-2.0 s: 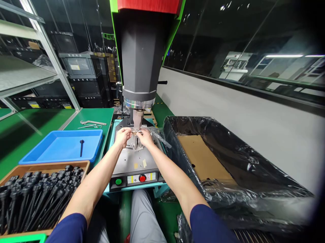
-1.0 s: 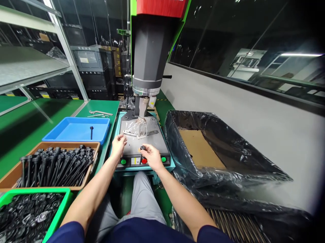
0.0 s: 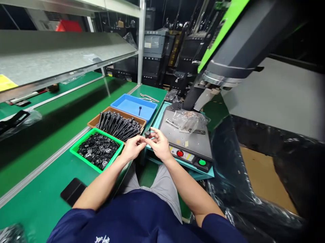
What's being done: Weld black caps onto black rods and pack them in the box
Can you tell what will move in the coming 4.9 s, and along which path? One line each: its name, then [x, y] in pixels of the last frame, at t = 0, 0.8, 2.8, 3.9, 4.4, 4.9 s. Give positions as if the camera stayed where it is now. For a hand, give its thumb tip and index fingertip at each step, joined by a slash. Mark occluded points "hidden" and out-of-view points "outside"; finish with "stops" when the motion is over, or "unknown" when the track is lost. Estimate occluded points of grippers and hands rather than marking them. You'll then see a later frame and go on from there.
left hand: [145, 142]/[145, 142] [105, 123]/[104, 123] [131, 191]/[130, 192] [146, 182]/[145, 184] [156, 174]/[156, 176] [113, 148]/[113, 144]
right hand: [147, 139]/[150, 129] [153, 144]/[156, 139] unknown

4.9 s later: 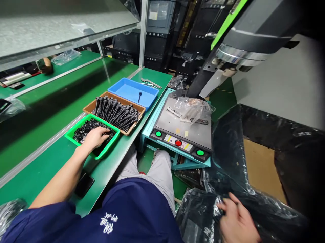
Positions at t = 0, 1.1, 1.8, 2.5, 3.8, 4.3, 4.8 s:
black plastic rod: hidden [146, 140] [153, 140] [157, 142] [182, 150] [185, 153] [188, 149]
small black cap: hidden [132, 139] [140, 137] [148, 138] [177, 139] [181, 140] [187, 136]
left hand: [108, 135]/[109, 131] [134, 143]/[134, 136] [139, 141]/[143, 133] [148, 141]/[152, 135] [177, 138]/[178, 135] [181, 140]/[182, 138] [188, 135]/[190, 134]
right hand: [226, 196]/[225, 193] [163, 137]/[161, 139] [169, 139]/[167, 141] [169, 142]/[167, 146] [190, 154]/[180, 156] [190, 157]/[180, 159] [191, 145]/[181, 145]

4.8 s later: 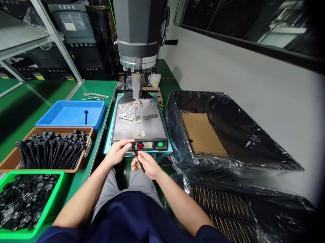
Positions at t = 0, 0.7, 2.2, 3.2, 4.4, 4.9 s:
black plastic rod: [138, 159] [142, 122] [137, 112] stops
clear plastic film sheet: [138, 110] [134, 112] [140, 97] [137, 106] stops
left hand: [132, 146]/[136, 142] [126, 105]/[125, 108] [129, 97]/[127, 99] [130, 99]/[128, 102] [118, 128]/[115, 126] [119, 145]/[113, 138]
right hand: [138, 155]/[133, 156] [139, 109]/[139, 107] unknown

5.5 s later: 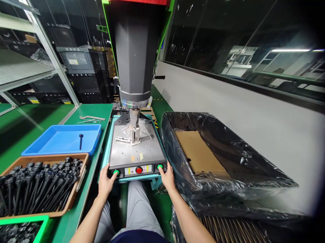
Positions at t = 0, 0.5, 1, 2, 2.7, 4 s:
black plastic rod: [134, 135] [134, 135] [134, 135] [134, 130] [138, 148] [98, 177]
left hand: [115, 172]/[109, 163] [114, 171]/[110, 163] [122, 149]/[120, 147] [128, 123]/[126, 122] [129, 145]/[126, 140] [101, 189]/[99, 187]
right hand: [160, 167]/[166, 160] [160, 167]/[165, 161] [143, 152]/[142, 150] [134, 129]/[135, 126] [135, 155]/[138, 147] [85, 198]/[92, 182]

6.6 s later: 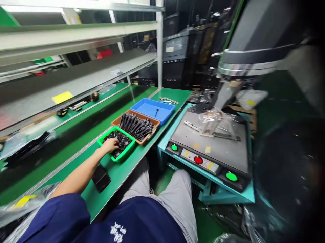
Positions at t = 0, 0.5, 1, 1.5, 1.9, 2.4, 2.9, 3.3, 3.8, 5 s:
black plastic rod: hidden hidden hidden [160, 148] [169, 161] [185, 167] [204, 158] [212, 130] [216, 116] [212, 120]
small black cap: hidden hidden [141, 134] [157, 143] [165, 145] [181, 149] [203, 144] hidden hidden hidden
clear plastic film sheet: [217, 122] [217, 122] [217, 122] [217, 122] [217, 122] [217, 122] [217, 122] [215, 118] [213, 112] [215, 114]
left hand: [119, 149]/[119, 145] [120, 139]/[122, 138] [140, 134]/[140, 132] [156, 143]/[156, 141] [163, 144]/[161, 143] [178, 149]/[179, 149] [202, 145]/[203, 143] [209, 114]/[204, 117] [212, 104]/[209, 104] [214, 112]/[204, 104]

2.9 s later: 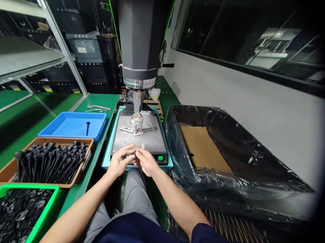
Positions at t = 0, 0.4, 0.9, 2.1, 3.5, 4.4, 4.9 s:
black plastic rod: [140, 166] [140, 133] [138, 120] [137, 124] stops
left hand: [134, 156]/[136, 152] [133, 121]/[131, 124] [133, 112]/[131, 112] [136, 119]/[128, 112] [143, 128]/[130, 121] [117, 157]/[112, 151] [118, 158]/[112, 151]
right hand: [136, 151]/[133, 152] [138, 126]/[138, 123] [137, 116]/[137, 115] [152, 113]/[150, 112] [158, 121]/[155, 122] [161, 156]/[168, 149] [161, 156]/[168, 149]

